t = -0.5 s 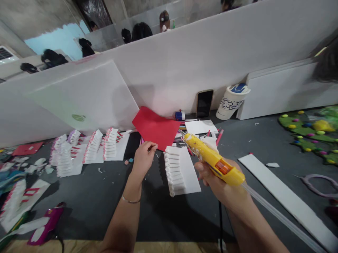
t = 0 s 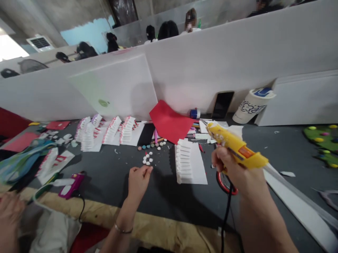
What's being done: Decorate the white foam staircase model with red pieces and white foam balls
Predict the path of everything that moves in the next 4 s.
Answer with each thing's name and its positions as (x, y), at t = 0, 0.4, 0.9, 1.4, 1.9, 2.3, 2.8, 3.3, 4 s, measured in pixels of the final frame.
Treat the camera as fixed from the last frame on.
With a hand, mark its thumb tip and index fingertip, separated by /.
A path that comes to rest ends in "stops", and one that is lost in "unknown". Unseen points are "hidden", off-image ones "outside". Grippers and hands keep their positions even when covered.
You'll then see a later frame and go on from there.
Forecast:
yellow hot glue gun: (236, 146) (227, 155) (217, 168) (214, 167) (218, 170) (218, 170) (212, 171) (211, 172) (198, 190)
small white foam ball: hidden hidden hidden (163, 174) (162, 182) (162, 182) (163, 181) (163, 179) (165, 166)
white foam staircase model: (190, 162) (190, 162) (190, 162) (190, 162) (190, 162) (190, 162) (190, 162) (180, 164) (179, 170)
left hand: (149, 169)/(151, 171) (151, 164)/(151, 159) (151, 163)/(153, 160) (161, 169)/(165, 167) (142, 162)/(147, 165) (138, 171)/(146, 176) (165, 188)/(167, 182) (162, 182)/(166, 177) (164, 167)/(165, 166)
right hand: (214, 148)/(216, 161) (219, 152)/(216, 159) (212, 165)/(208, 172) (210, 166)/(205, 174) (211, 168)/(208, 175) (213, 169)/(209, 176) (206, 170)/(203, 177) (204, 171)/(201, 179) (186, 193)/(186, 198)

